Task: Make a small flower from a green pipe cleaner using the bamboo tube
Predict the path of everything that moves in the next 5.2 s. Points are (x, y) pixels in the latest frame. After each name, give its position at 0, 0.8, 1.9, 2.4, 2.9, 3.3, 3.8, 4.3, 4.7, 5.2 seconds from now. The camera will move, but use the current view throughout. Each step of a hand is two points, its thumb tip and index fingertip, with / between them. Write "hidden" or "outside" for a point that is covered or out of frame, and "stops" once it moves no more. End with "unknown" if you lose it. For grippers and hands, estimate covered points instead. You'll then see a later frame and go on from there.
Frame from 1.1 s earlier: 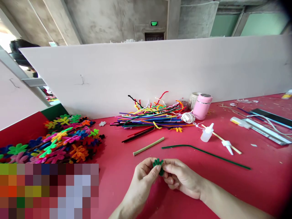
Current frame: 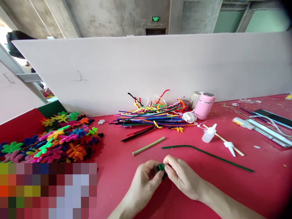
dark green pipe cleaner flower: (161, 169) (161, 169) (162, 173) (160, 170) (161, 171) (161, 171) (161, 173) (161, 176) (159, 167) (159, 165)
left hand: (163, 171)/(165, 173) (159, 174)/(165, 174) (167, 173)/(165, 179) (159, 176)/(164, 180) (166, 173)/(165, 176) (164, 173)/(163, 176) (163, 174)/(161, 178) (164, 179)/(163, 181) (165, 173)/(163, 172) (161, 169)/(162, 170)
right hand: (166, 166)/(169, 173) (166, 167)/(169, 173) (165, 168)/(168, 175) (165, 165)/(170, 173) (164, 161)/(169, 171) (164, 167)/(168, 173) (163, 166)/(168, 174) (163, 170)/(170, 178) (164, 165)/(167, 170) (165, 164)/(163, 165)

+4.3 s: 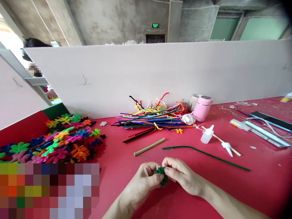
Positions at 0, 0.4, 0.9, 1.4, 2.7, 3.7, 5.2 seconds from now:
dark green pipe cleaner flower: (162, 174) (160, 166) (160, 164) (162, 165) (162, 164) (162, 164) (159, 165)
left hand: (165, 176)/(163, 178) (166, 170)/(163, 170) (162, 168)/(163, 169) (164, 169)/(167, 167) (164, 166)/(164, 165) (159, 162)/(163, 170) (160, 164)/(161, 164)
right hand: (164, 168)/(170, 176) (164, 163)/(167, 169) (165, 162)/(164, 164) (165, 161)/(168, 168) (165, 162)/(167, 169) (164, 162)/(166, 167) (165, 165)/(166, 168)

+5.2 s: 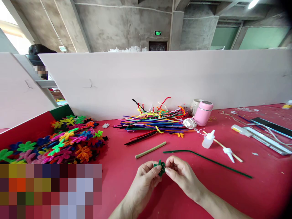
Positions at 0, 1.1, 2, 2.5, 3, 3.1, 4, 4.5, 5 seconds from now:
dark green pipe cleaner flower: (161, 167) (164, 170) (162, 166) (162, 166) (162, 166) (163, 168) (166, 174) (167, 179) (166, 178)
left hand: (162, 166)/(163, 167) (165, 170)/(166, 172) (162, 167)/(161, 169) (161, 166)/(162, 170) (162, 166)/(160, 168) (163, 167)/(162, 170) (167, 173)/(168, 176) (167, 178)/(168, 182) (167, 178)/(168, 180)
right hand: (167, 168)/(168, 171) (171, 172)/(168, 174) (166, 172)/(164, 172) (167, 173)/(165, 173) (171, 165)/(169, 162) (170, 164)/(167, 161) (170, 170)/(169, 174) (170, 175)/(168, 178) (169, 172)/(168, 177)

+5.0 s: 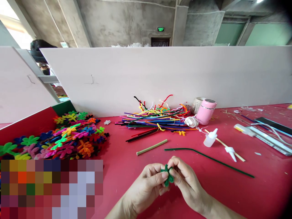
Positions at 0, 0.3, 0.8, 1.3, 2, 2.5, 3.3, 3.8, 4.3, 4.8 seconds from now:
dark green pipe cleaner flower: (167, 175) (163, 165) (164, 167) (162, 165) (162, 166) (162, 165) (162, 164) (164, 169) (159, 173) (158, 180)
left hand: (168, 175)/(169, 177) (166, 166)/(165, 168) (165, 166)/(165, 169) (163, 165)/(164, 167) (165, 167)/(164, 172) (163, 168)/(166, 171) (164, 166)/(163, 170) (166, 166)/(165, 174) (161, 171)/(160, 176) (162, 181)/(162, 186)
right hand: (171, 169)/(169, 173) (172, 160)/(169, 162) (169, 164)/(172, 170) (168, 165)/(171, 170) (166, 166)/(163, 165) (167, 165)/(165, 164) (168, 161)/(164, 162) (169, 166)/(166, 167) (164, 168)/(163, 173) (164, 174)/(165, 183)

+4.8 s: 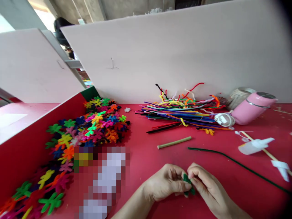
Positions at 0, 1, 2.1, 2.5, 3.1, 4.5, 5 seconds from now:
dark green pipe cleaner flower: (188, 184) (191, 178) (191, 178) (195, 182) (194, 176) stops
left hand: (196, 190)/(193, 191) (197, 180)/(192, 182) (187, 182)/(193, 186) (202, 188)/(194, 190) (199, 179)/(192, 183) (194, 171)/(194, 177) (191, 169)/(193, 173)
right hand: (195, 179)/(195, 188) (197, 178)/(195, 180) (198, 176)/(202, 184) (200, 182)/(200, 187) (199, 165)/(204, 179) (196, 175)/(191, 168) (197, 173)/(190, 168)

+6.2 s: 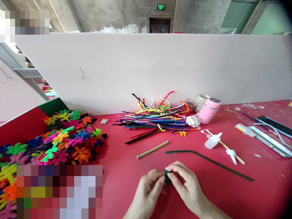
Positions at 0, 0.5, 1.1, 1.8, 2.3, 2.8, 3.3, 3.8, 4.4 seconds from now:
dark green pipe cleaner flower: (167, 177) (166, 175) (168, 174) (166, 190) (164, 191) (164, 186) (164, 190) (163, 188) (164, 184)
left hand: (166, 177)/(170, 186) (168, 177)/(171, 180) (166, 171)/(169, 181) (164, 182)/(165, 189) (170, 195)/(166, 196) (167, 191)/(167, 196) (171, 194)/(168, 200) (173, 193)/(169, 200) (166, 181)/(167, 187)
right hand: (171, 174)/(167, 173) (170, 173)/(165, 171) (171, 170)/(170, 174) (169, 183)/(166, 186) (169, 185)/(167, 191) (169, 182)/(170, 188) (170, 188)/(169, 192) (168, 185)/(170, 190) (168, 179)/(169, 184)

